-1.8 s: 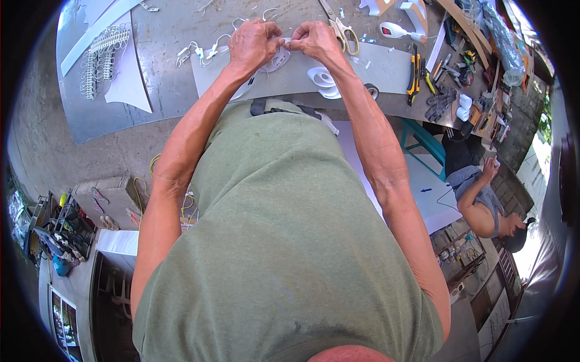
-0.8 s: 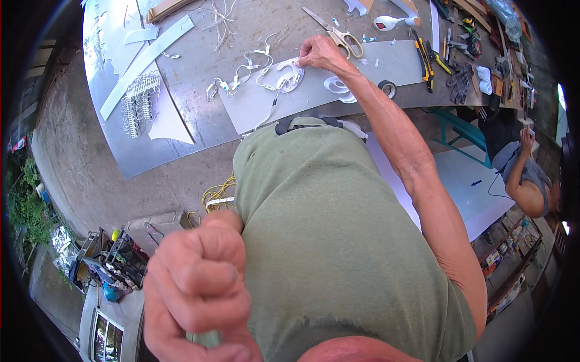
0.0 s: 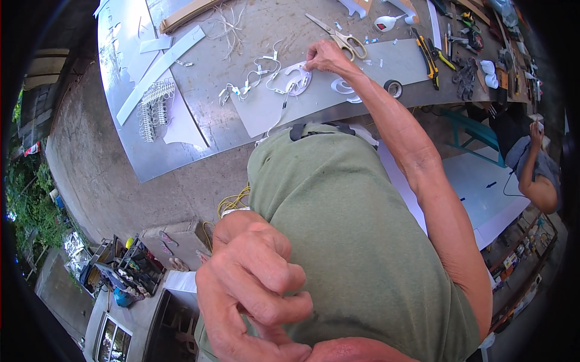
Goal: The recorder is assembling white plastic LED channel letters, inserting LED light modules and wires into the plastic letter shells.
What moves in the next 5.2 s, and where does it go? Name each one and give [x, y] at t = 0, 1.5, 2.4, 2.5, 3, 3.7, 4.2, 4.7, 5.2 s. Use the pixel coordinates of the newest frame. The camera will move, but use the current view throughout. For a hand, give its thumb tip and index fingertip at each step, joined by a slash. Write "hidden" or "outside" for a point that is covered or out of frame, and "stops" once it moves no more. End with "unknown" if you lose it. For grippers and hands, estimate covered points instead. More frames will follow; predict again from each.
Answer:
short loose string of wired LED modules: [250, 79] [250, 79] [250, 79] [250, 79] [249, 72] [209, 74] stops
left hand: outside [241, 66]/[232, 56] [213, 97]/[205, 93] [213, 99]/[208, 96] [251, 98]/[238, 83] [193, 80]/[180, 79] [289, 101]/[276, 87] [289, 102]/[280, 89] [283, 100]/[276, 91]

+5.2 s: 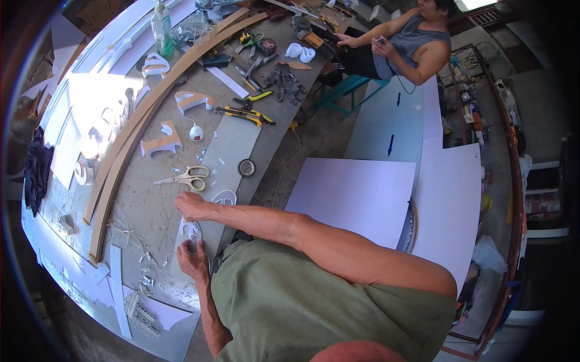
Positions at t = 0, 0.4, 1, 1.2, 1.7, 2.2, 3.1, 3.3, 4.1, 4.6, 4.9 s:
flat white letter e plate with LED modules: [189, 232] [190, 232] [190, 231] [190, 230] [190, 231] [190, 231] [189, 234] [181, 228] [174, 214] stops
left hand: [200, 244]/[190, 243] [200, 243]/[190, 241] [199, 243]/[189, 242] [200, 243]/[189, 241] [198, 244]/[189, 242] [199, 244]/[189, 241] [199, 245]/[187, 241] [196, 243]/[170, 238] [166, 228]/[169, 225] stops
right hand: [187, 214]/[185, 211] [188, 212]/[185, 209] [185, 213]/[184, 212] [186, 212]/[184, 212] [185, 215]/[182, 212] [187, 215]/[184, 213] [191, 219]/[188, 218] [184, 213]/[186, 213] [179, 205]/[179, 204] stops

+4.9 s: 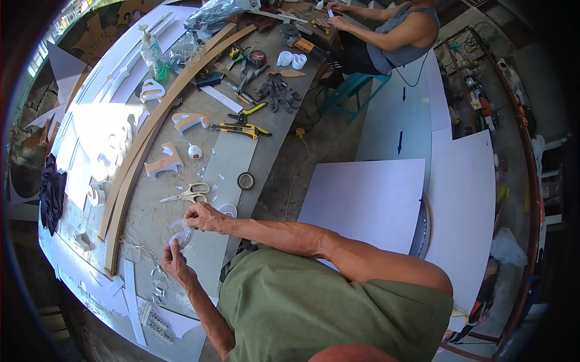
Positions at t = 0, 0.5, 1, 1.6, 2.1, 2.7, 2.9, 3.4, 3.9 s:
flat white letter e plate with LED modules: [181, 233] [183, 232] [183, 234] [192, 232] [206, 252] [208, 247] stops
left hand: [173, 242]/[177, 243] [173, 240]/[178, 242] [173, 241]/[177, 243] [178, 241]/[184, 240] [194, 258]/[198, 258] [195, 254]/[199, 254] stops
right hand: [186, 224]/[187, 223] [187, 224]/[189, 223] [186, 225]/[188, 224] [199, 222]/[199, 220] [239, 211]/[229, 210] [238, 213]/[225, 212] [244, 219]/[231, 217] [240, 217]/[228, 214] [249, 215]/[238, 213]

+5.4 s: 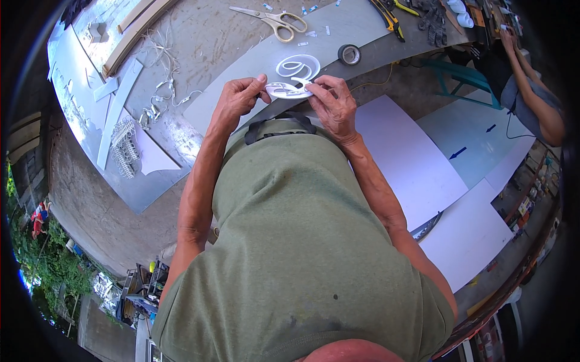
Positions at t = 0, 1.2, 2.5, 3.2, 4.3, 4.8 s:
flat white letter e plate with LED modules: [288, 90] [306, 71] [303, 66] [301, 71] [262, 62] [274, 68]
left hand: [268, 80]/[269, 93] [278, 83]/[272, 78] [290, 70]/[290, 55] [288, 85]/[288, 52] [257, 76]/[261, 61] [267, 80]/[272, 65]
right hand: [312, 97]/[308, 86] [324, 68]/[324, 65] [323, 66]/[322, 65] [322, 68]/[318, 63] [279, 69]/[271, 50] [286, 79]/[276, 67]

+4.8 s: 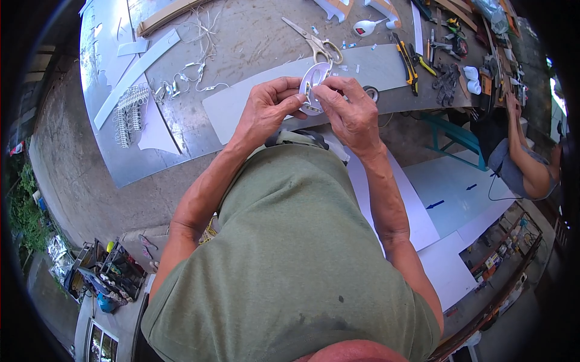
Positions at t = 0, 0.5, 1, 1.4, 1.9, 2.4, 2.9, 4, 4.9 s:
flat white letter e plate with LED modules: [314, 88] [306, 88] [312, 85] [311, 90] [310, 88] [303, 85] [302, 81] [301, 80] [307, 88]
left hand: [304, 96]/[309, 84] [299, 86]/[302, 85] [304, 93]/[303, 81] [302, 92]/[303, 86] [303, 93]/[303, 88] [300, 92]/[300, 86] [301, 90]/[300, 83] [302, 91]/[298, 83] [304, 96]/[303, 86]
right hand: [321, 101]/[318, 87] [319, 107]/[312, 92] [315, 90]/[321, 84] [314, 93]/[317, 88] [314, 94]/[314, 88] [310, 93]/[317, 79] [306, 108]/[311, 98] [310, 105]/[314, 95] [315, 98]/[320, 82]

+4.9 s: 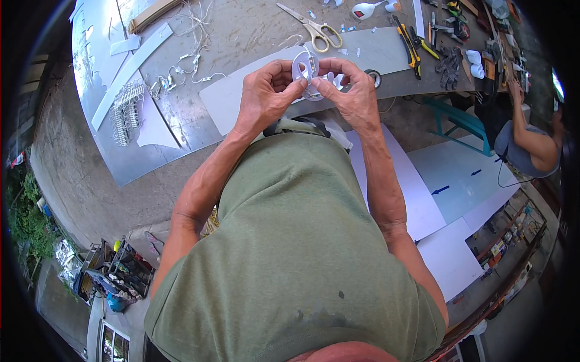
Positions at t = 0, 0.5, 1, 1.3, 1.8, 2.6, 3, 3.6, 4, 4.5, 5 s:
flat white letter e plate with LED modules: [307, 72] [310, 73] [302, 71] [301, 71] [301, 70] [296, 69] [279, 62] [260, 51] [243, 44] stops
small white glue bottle: [363, 11] [363, 11] [363, 11] [363, 11] [363, 11] [363, 11] [363, 11] [366, 9] [355, 37] [339, 85] [334, 91]
left hand: [305, 81]/[303, 71] [306, 88]/[304, 71] [301, 81]/[298, 71] [299, 81]/[296, 70] [302, 83]/[298, 69] [295, 80]/[294, 67] [277, 71]/[273, 57] [258, 63]/[251, 47] [244, 54]/[234, 41] stops
right hand: [316, 83]/[320, 67] [314, 76]/[314, 64] [311, 74]/[308, 63] [307, 77]/[306, 64] [308, 76]/[305, 66] [307, 70]/[303, 63] [359, 37]/[371, 31] [359, 13]/[367, 6] [353, 48]/[362, 32] [343, 96]/[351, 75] [342, 99]/[345, 79]

